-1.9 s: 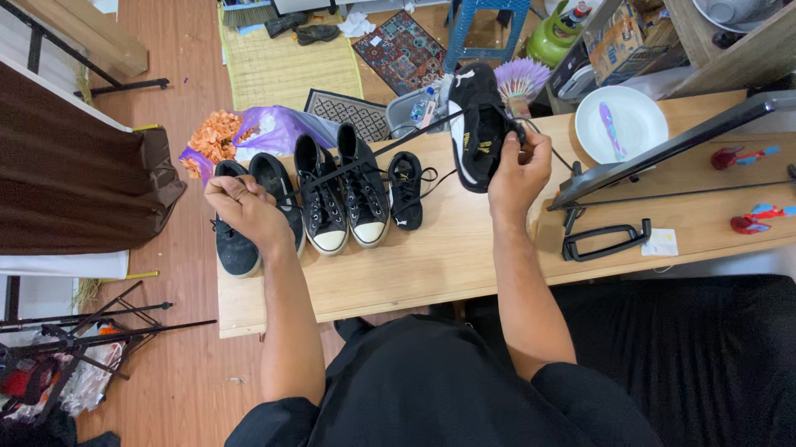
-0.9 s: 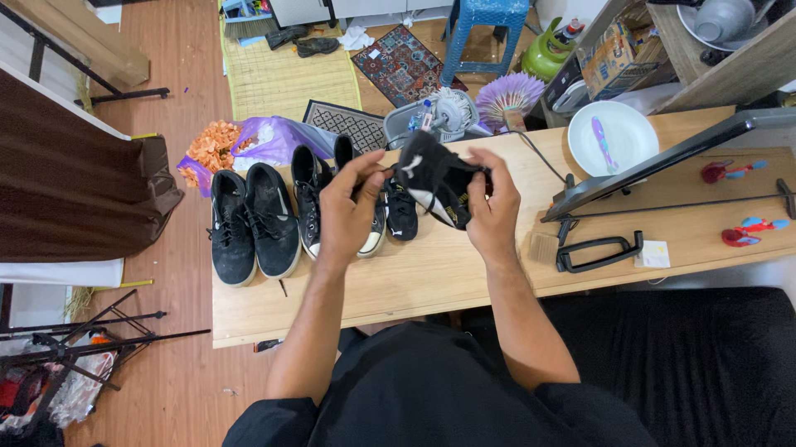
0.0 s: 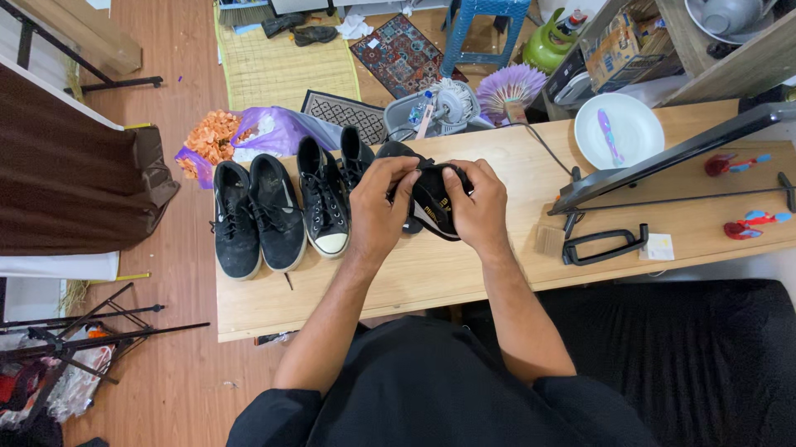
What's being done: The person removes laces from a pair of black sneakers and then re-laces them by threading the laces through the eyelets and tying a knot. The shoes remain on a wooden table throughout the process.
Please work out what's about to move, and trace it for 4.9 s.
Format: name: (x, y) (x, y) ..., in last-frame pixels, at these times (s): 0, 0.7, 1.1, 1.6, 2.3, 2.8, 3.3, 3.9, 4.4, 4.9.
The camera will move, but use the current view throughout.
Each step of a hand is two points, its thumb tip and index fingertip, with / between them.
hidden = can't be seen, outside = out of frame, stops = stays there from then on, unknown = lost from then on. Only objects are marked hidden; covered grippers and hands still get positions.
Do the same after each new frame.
black Puma sneaker with white stripe: (423, 189) (383, 190) (369, 196) (358, 172) (379, 165) (406, 170) (379, 166) (361, 163) (367, 161) (378, 150)
black shoelace: (420, 166) (382, 177) (374, 182) (373, 180) (395, 169) (412, 176) (437, 173) (456, 182) (465, 183) (425, 220)
left hand: (415, 175)/(412, 161) (377, 185)/(367, 156) (371, 188)/(349, 177) (364, 181)/(353, 169) (386, 181)/(378, 162) (395, 196)/(374, 187) (366, 180)/(353, 181) (345, 169)/(334, 176) (350, 168)/(341, 176) (363, 169)/(350, 179)
right hand: (445, 171)/(448, 166) (405, 179)/(412, 184) (388, 185)/(398, 187) (372, 192)/(381, 180) (405, 180)/(403, 175) (449, 175)/(439, 172) (503, 165)/(494, 166) (518, 172)/(524, 171) (534, 164)/(543, 161) (455, 220)/(455, 205)

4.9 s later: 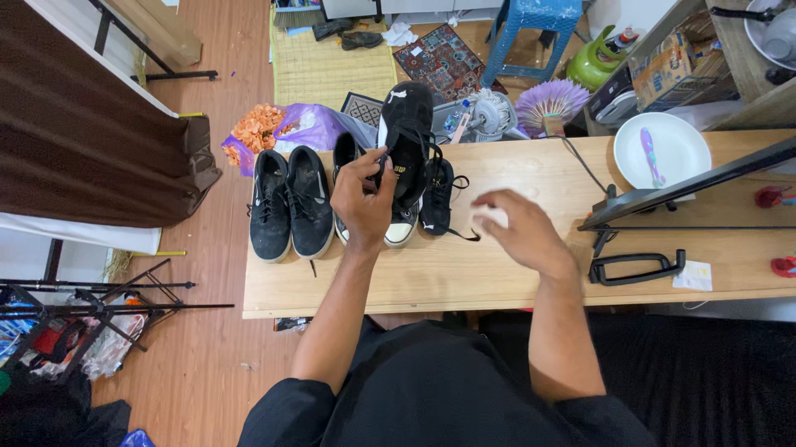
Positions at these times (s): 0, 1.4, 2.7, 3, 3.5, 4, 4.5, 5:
black Puma sneaker with white stripe: (405, 143) (396, 175) (384, 159) (381, 160) (376, 156) (379, 157) (395, 157) (430, 162)
black shoelace: (445, 217) (487, 173) (379, 174) (375, 178) (373, 174) (376, 176) (392, 179) (432, 162)
left hand: (389, 160)/(376, 168) (374, 173)/(363, 166) (362, 187)/(360, 168) (359, 189)/(357, 171) (359, 192)/(353, 175) (361, 193)/(356, 175) (380, 193)/(375, 176) (408, 176)/(400, 155)
right hand: (476, 219)/(477, 205) (580, 155)/(591, 162) (383, 182)/(383, 170) (380, 181)/(382, 175) (381, 178)/(381, 174) (380, 183)/(384, 178) (394, 177)/(404, 172) (427, 198)/(460, 185)

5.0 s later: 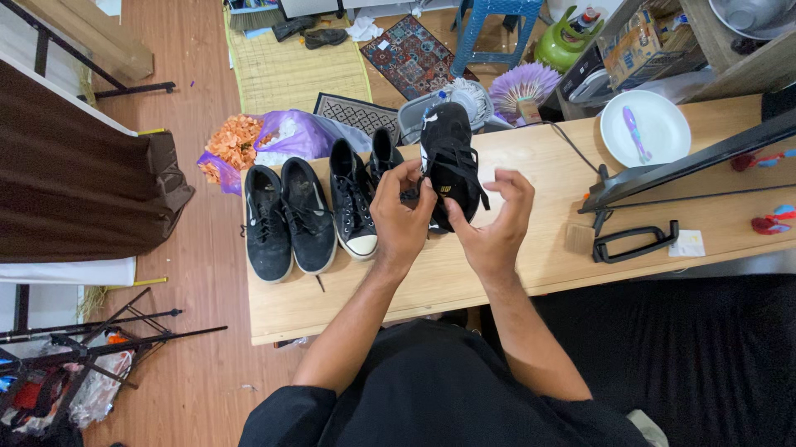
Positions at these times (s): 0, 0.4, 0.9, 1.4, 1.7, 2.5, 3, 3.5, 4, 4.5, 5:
black Puma sneaker with white stripe: (449, 164) (469, 162) (479, 170) (486, 172) (477, 172) (486, 159) (498, 146) (468, 159) (446, 171) (372, 167) (393, 179)
black shoelace: (450, 164) (470, 161) (478, 165) (483, 169) (475, 169) (441, 175) (448, 190) (448, 166) (464, 169) (478, 166) (493, 187)
left hand: (428, 181)/(418, 161) (452, 183)/(434, 155) (473, 195)/(455, 161) (429, 172)/(435, 167) (423, 173)/(432, 175) (385, 178)/(389, 171) (420, 221)/(420, 218) (411, 196)/(395, 180) (416, 176)/(412, 167) (337, 168)/(333, 165) (366, 175)/(367, 170)
right hand: (450, 201)/(486, 185) (488, 191)/(516, 175) (504, 177)/(518, 167) (517, 184)/(530, 176) (518, 183)/(548, 170) (530, 162)/(525, 153) (546, 150)/(543, 141) (509, 168)/(506, 159) (460, 186)/(467, 154) (567, 167)/(565, 185) (579, 148)/(570, 148)

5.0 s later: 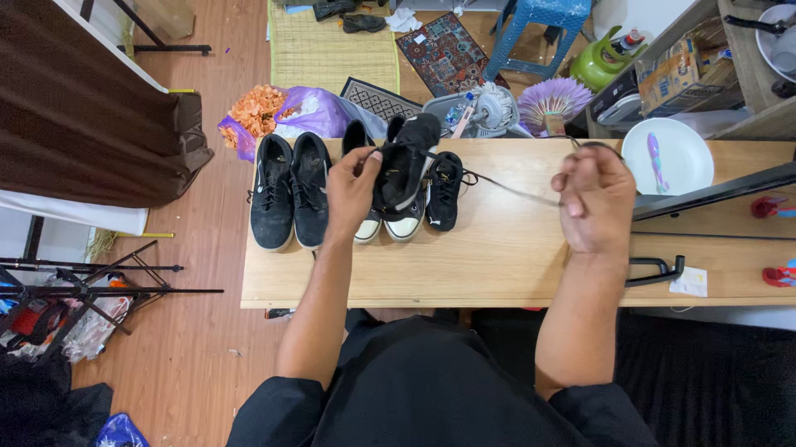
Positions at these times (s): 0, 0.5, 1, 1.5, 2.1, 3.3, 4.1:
black Puma sneaker with white stripe: (404, 164) (465, 185) (502, 182) (507, 173) (489, 156) (438, 149) (445, 162)
black shoelace: (500, 186) (518, 204) (507, 166) (500, 162) (479, 166) (431, 173) (431, 201)
left hand: (378, 155)/(381, 151) (439, 169)/(438, 166) (477, 172)/(474, 163) (483, 170)/(480, 161) (475, 180)/(473, 164) (402, 180)/(402, 178) (422, 178)/(407, 184)
right hand: (593, 160)/(584, 159) (521, 170)/(516, 151) (513, 169)/(513, 160) (504, 168)/(520, 163) (479, 170)/(496, 166) (458, 175)/(465, 161) (450, 187)/(457, 191)

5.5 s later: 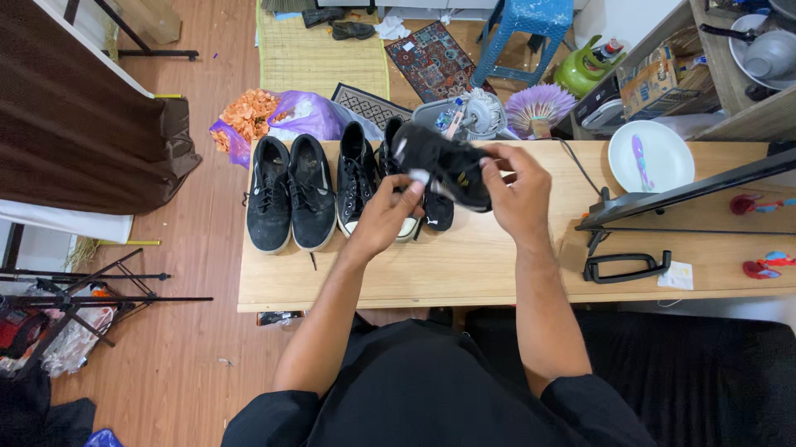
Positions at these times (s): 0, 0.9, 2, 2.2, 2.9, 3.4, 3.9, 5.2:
black Puma sneaker with white stripe: (444, 166) (461, 140) (450, 156) (438, 167) (421, 174) (412, 173) (410, 168) (397, 148)
black shoelace: (429, 189) (443, 162) (361, 159) (378, 161) (404, 167) (411, 160) (415, 165) (420, 165)
left hand: (418, 186)/(411, 179) (417, 185)/(409, 152) (261, 158)/(260, 173) (317, 146)/(310, 158) (388, 169)/(402, 155) (401, 168)/(405, 156) (414, 170)/(410, 161) (413, 172)/(408, 133)
right hand: (485, 161)/(485, 149) (507, 147)/(510, 137) (488, 146)/(488, 144) (475, 152)/(474, 160) (461, 160)/(455, 167) (447, 160)/(446, 164) (443, 162)/(445, 165) (427, 171)/(429, 163)

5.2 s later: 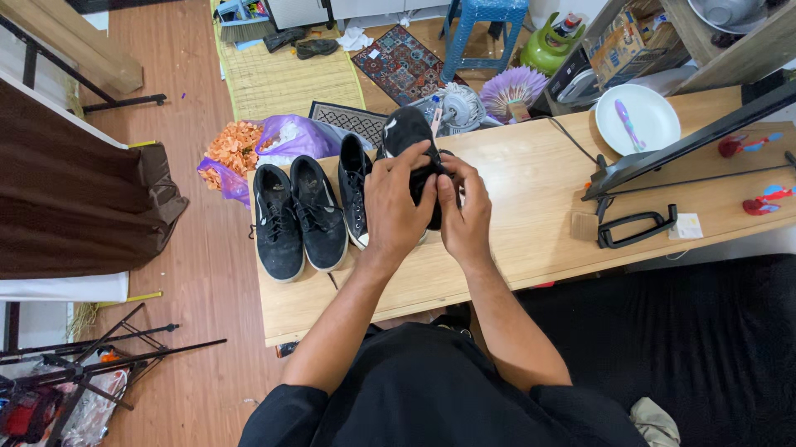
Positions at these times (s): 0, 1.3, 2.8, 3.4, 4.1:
black Puma sneaker with white stripe: (413, 159) (437, 149) (467, 162) (449, 172) (450, 169)
black shoelace: (438, 171) (468, 157) (506, 157) (457, 145) (441, 152)
left hand: (432, 179)/(424, 143) (416, 163)/(405, 156) (430, 158)/(430, 148) (428, 162)/(425, 154) (427, 164)/(424, 157)
right hand: (446, 176)/(444, 167) (495, 167)/(486, 164) (525, 137)/(531, 132) (466, 152)/(465, 136) (443, 158)/(441, 144)

